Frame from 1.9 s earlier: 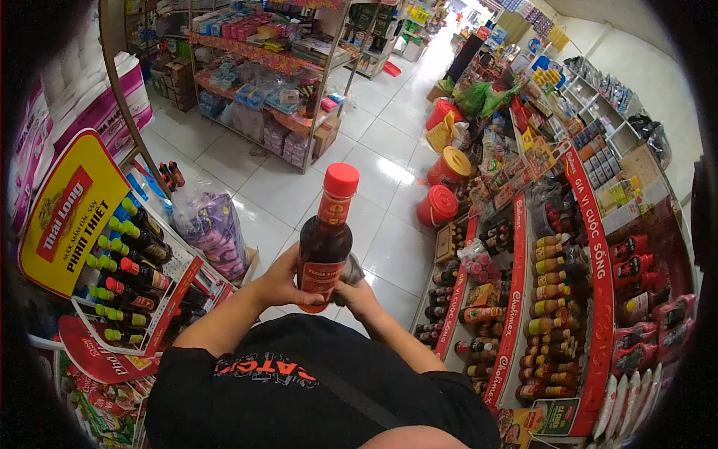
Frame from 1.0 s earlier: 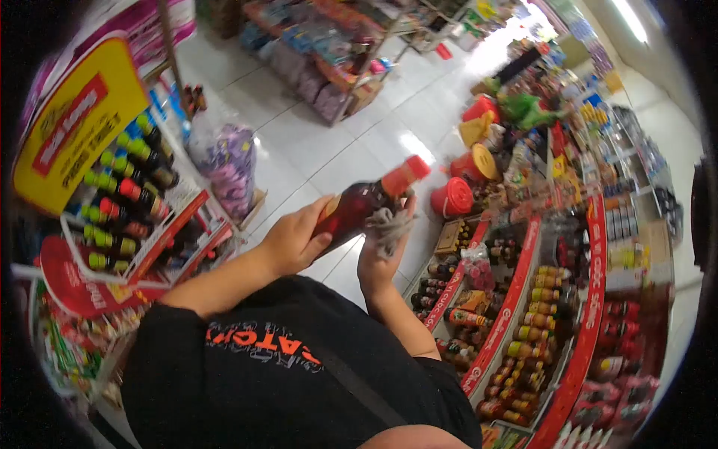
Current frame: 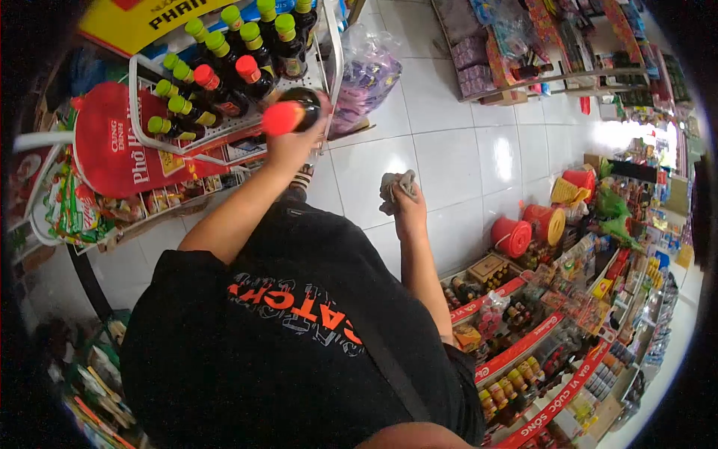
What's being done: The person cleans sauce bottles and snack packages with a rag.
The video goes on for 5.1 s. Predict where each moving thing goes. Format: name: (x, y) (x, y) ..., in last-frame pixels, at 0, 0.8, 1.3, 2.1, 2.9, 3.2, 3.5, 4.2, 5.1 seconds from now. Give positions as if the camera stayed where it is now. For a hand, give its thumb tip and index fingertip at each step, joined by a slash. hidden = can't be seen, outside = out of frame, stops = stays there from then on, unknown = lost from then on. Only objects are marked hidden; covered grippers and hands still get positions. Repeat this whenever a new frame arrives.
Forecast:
large red-capped sauce bottle: (295, 111) (291, 69) (285, 66) hidden hidden hidden hidden hidden hidden
gray rag: (396, 189) (393, 229) (405, 271) (431, 293) (491, 342) (519, 353) (521, 353) (559, 350) (556, 341)
small red-capped sauce bottle: hidden hidden hidden hidden hidden hidden hidden (567, 350) (572, 335)
left hand: (326, 126)/(307, 98) (312, 88)/(278, 73) (311, 86)/(279, 85) (401, 202)/(407, 194) (560, 340)/(564, 337) (551, 357)/(555, 351) (556, 360)/(558, 356) (567, 349)/(568, 350) (573, 337)/(572, 335)
right hand: (397, 183)/(396, 176) (385, 226)/(389, 228) (399, 270)/(401, 269) (430, 292)/(426, 295) (493, 340)/(492, 342) (518, 352)/(522, 353) (522, 351)/(524, 351) (561, 344)/(563, 352) (561, 343)/(557, 336)

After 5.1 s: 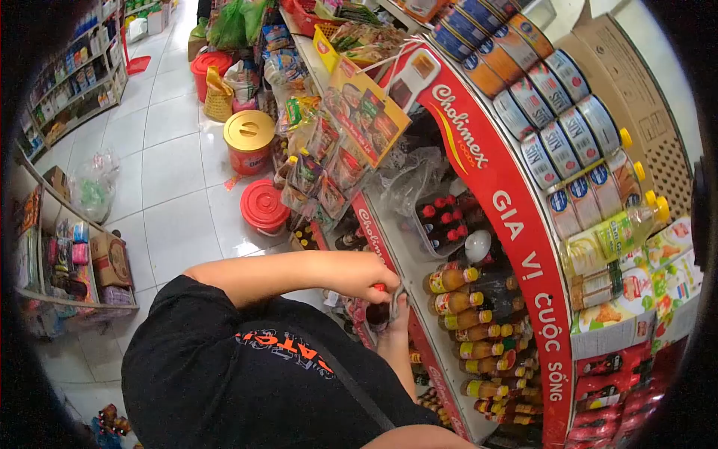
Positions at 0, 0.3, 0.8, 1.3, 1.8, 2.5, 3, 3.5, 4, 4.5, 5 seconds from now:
gray rag: (395, 305) (387, 309) (394, 284) (384, 282) (375, 270) (362, 252) (353, 244) (380, 302) (380, 257) (394, 275) (326, 222)
small red-capped sauce bottle: (378, 308) (370, 308) (365, 297) (365, 282) (365, 289) (375, 267) (361, 255) (368, 306) (386, 265) (414, 258) (464, 243)
left hand: (386, 300)/(381, 292) (377, 307)/(380, 302) (375, 292)/(369, 283) (374, 277)/(368, 267) (371, 272)/(369, 267) (365, 261)/(372, 238) (364, 251)/(358, 219) (372, 323)/(408, 290) (387, 267)/(381, 225) (366, 283)/(403, 267) (317, 231)/(328, 203)
right hand: (401, 293)/(387, 280) (365, 315)/(366, 283) (394, 283)/(386, 268) (385, 273)/(373, 270) (382, 267)/(378, 250) (374, 267)/(382, 244) (341, 263)/(375, 233) (366, 296)/(363, 247) (381, 280)/(406, 254) (410, 264)/(418, 252) (454, 240)/(469, 234)

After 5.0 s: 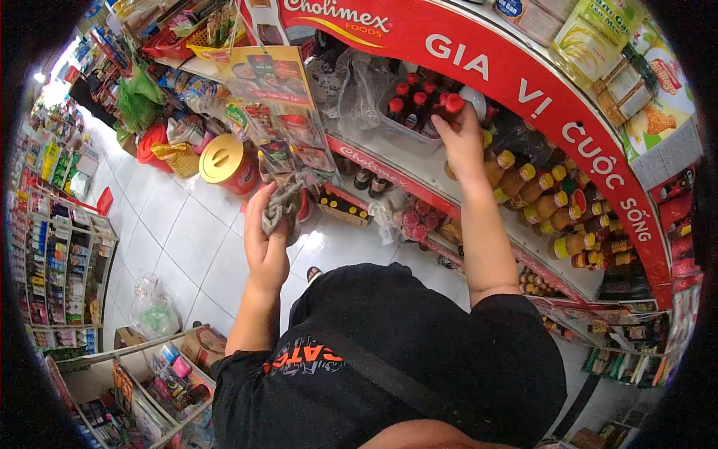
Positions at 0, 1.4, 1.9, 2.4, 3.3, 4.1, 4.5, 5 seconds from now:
gray rag: (284, 205) (282, 227) (311, 235) (364, 240) (223, 221) (192, 221) (206, 209) (215, 200)
small red-capped sauce bottle: hidden hidden (422, 105) (341, 221) (177, 217) (219, 228) (211, 217) (213, 206)
left hand: (283, 220)/(272, 188) (291, 244)/(277, 208) (310, 227)/(305, 197) (356, 251)/(354, 217) (192, 219)/(178, 211) (214, 248)/(229, 244) (213, 239)/(223, 243) (218, 225)/(221, 217)
right hand: (434, 118)/(447, 101) (394, 113)/(396, 94) (415, 99)/(419, 82) (345, 208)/(334, 188) (231, 228)/(218, 211) (195, 242)/(185, 225) (200, 218)/(198, 206) (211, 185)/(207, 188)

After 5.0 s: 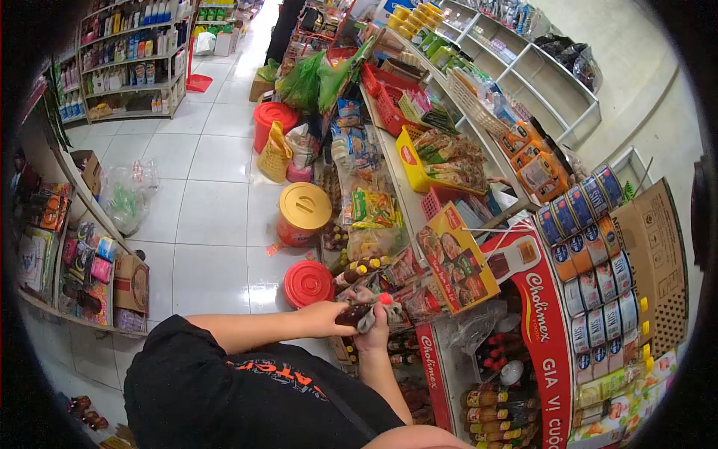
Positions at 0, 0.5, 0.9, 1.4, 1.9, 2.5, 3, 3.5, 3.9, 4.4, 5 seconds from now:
gray rag: (366, 311) (372, 305) (379, 307) (348, 293) (336, 299) (339, 296) (334, 327) (362, 418) outside outside outside
small red-capped sauce bottle: (359, 312) (354, 305) (351, 304) (353, 316) (350, 319) (347, 320) (353, 340) (384, 417) outside outside outside
left hand: (355, 332)/(349, 319) (354, 323)/(351, 315) (351, 322)/(346, 320) (350, 338)/(342, 326) (348, 337)/(341, 331) (338, 341)/(331, 330) (351, 355)/(344, 369) (392, 401)/(395, 391) outside outside outside
right hand: (378, 303)/(366, 295) (367, 304)/(376, 295) (386, 300)/(383, 290) (359, 312)/(379, 299) (355, 306)/(368, 297) (351, 310)/(378, 293) (354, 341)/(363, 317) (381, 418)/(388, 385) outside/(393, 431) (400, 447)/(394, 437) (370, 444)/(367, 436)

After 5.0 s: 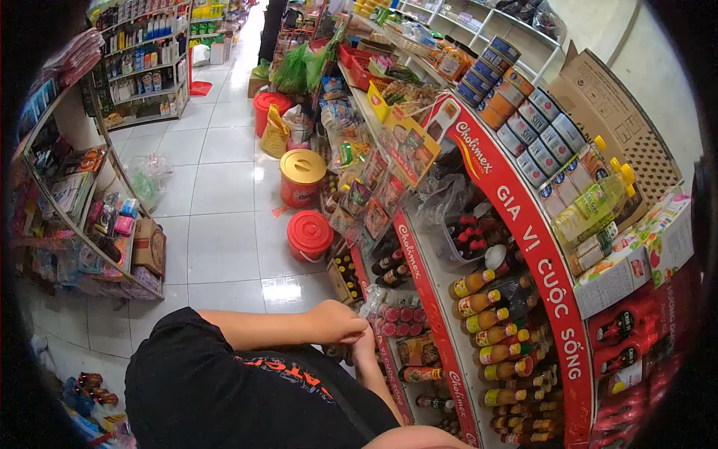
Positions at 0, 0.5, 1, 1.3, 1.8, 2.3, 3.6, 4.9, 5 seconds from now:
gray rag: (337, 351) (328, 345) (313, 281) (297, 246) (270, 226) hidden (367, 204) (316, 210) (313, 208)
small red-capped sauce bottle: (351, 350) (330, 313) (308, 272) (284, 247) (282, 215) (312, 214) (365, 219) (471, 219) (476, 218)
left hand: (357, 339)/(353, 328) (347, 330)/(342, 319) (314, 259)/(308, 256) (293, 227)/(294, 226) (287, 196)/(286, 191) (317, 199)/(319, 193) (357, 231)/(372, 205) (316, 218)/(315, 212) (313, 217)/(312, 210)
right hand: (351, 321)/(348, 315) (344, 317)/(336, 312) (314, 282)/(318, 265) (284, 251)/(292, 228) (304, 195)/(293, 199) (322, 194)/(331, 188) (374, 217)/(375, 213) (466, 208)/(476, 211) (473, 208)/(483, 210)

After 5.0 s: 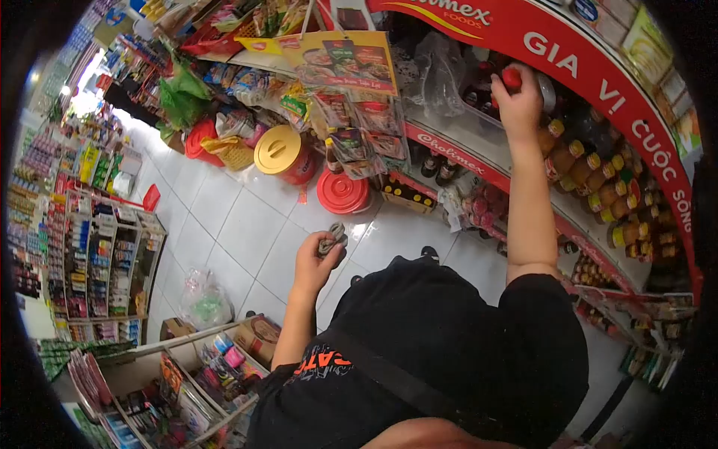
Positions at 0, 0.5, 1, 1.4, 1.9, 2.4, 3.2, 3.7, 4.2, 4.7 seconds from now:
gray rag: (331, 239) (342, 236) (339, 239) (341, 241) (338, 245) (330, 239) (360, 243) (346, 216) (347, 235) (342, 222)
small red-capped sauce bottle: (508, 86) (476, 88) hidden hidden hidden hidden hidden hidden hidden hidden
small red-capped sauce bottle: hidden hidden hidden hidden hidden hidden (366, 231) (313, 222) (333, 218) (348, 227)
left hand: (340, 248)/(332, 240) (348, 244)/(339, 235) (347, 249)/(337, 239) (348, 251)/(339, 240) (344, 254)/(335, 245) (342, 249)/(329, 235) (379, 248)/(367, 226) (333, 227)/(306, 210) (324, 224)/(327, 212) (365, 246)/(314, 216)
right hand: (494, 77)/(507, 69) (472, 94)/(476, 77) (483, 69)/(485, 61) (490, 68)/(482, 55) (489, 60)/(486, 46) (520, 59)/(528, 41) (368, 237)/(365, 213) (370, 223)/(364, 220) (348, 237)/(345, 227) (346, 223)/(345, 201)

